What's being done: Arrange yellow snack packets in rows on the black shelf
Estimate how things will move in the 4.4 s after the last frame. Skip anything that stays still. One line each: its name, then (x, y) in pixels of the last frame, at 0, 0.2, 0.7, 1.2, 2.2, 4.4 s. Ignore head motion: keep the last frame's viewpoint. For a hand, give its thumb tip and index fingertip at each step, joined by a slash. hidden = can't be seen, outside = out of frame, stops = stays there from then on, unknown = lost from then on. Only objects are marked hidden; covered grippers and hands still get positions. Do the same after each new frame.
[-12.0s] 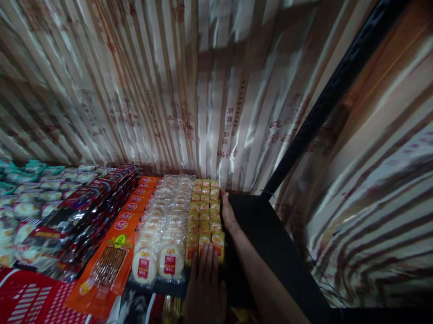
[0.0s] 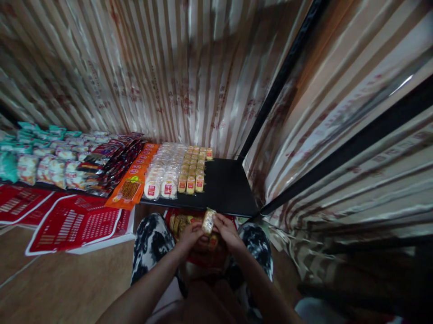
yellow snack packet with red label: (209, 221) (211, 218) (215, 213) (216, 210) (224, 195) (210, 159)
left hand: (207, 228)/(206, 225) (206, 221)/(205, 221) (207, 216)/(208, 215) (208, 209)/(209, 209) (222, 184)/(221, 190) (220, 175)/(220, 171)
right hand: (211, 216)/(209, 218) (215, 214)/(214, 214) (219, 210)/(219, 209) (222, 209)/(224, 198) (233, 193)/(231, 192) (220, 174)/(217, 169)

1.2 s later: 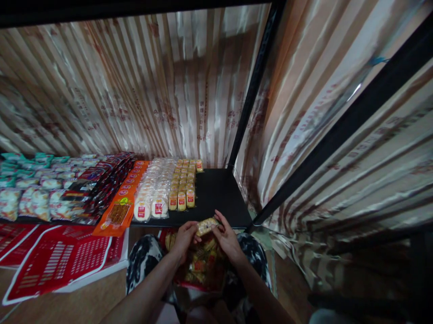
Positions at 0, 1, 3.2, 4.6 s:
yellow snack packet with red label: (207, 226) (214, 208) (200, 170) (200, 170)
left hand: (199, 226)/(200, 225) (210, 197)/(210, 204) (210, 187)/(210, 183) (193, 251)/(197, 249)
right hand: (213, 225)/(215, 211) (222, 206)/(222, 203) (210, 185)/(207, 180) (200, 243)/(199, 242)

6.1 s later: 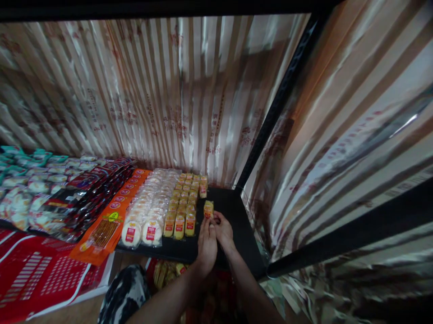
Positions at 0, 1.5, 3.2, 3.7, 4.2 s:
yellow snack packet with red label: (208, 211) (202, 196) stops
left hand: (209, 227)/(209, 219) (211, 217)/(210, 210) (175, 278)/(180, 268) (180, 284)/(177, 278) (185, 299)/(180, 291)
right hand: (211, 219)/(210, 214) (210, 214)/(209, 205) (187, 278)/(187, 273) (194, 281)/(193, 271) unknown

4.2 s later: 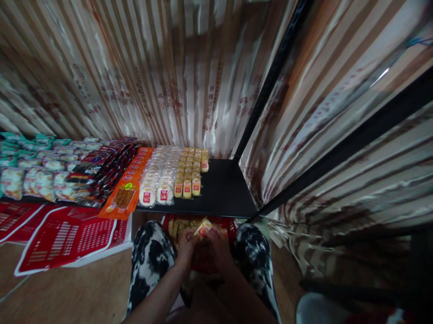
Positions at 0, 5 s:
yellow snack packet with red label: (202, 230) (206, 170)
left hand: (199, 234)/(194, 232) (204, 228)/(204, 218)

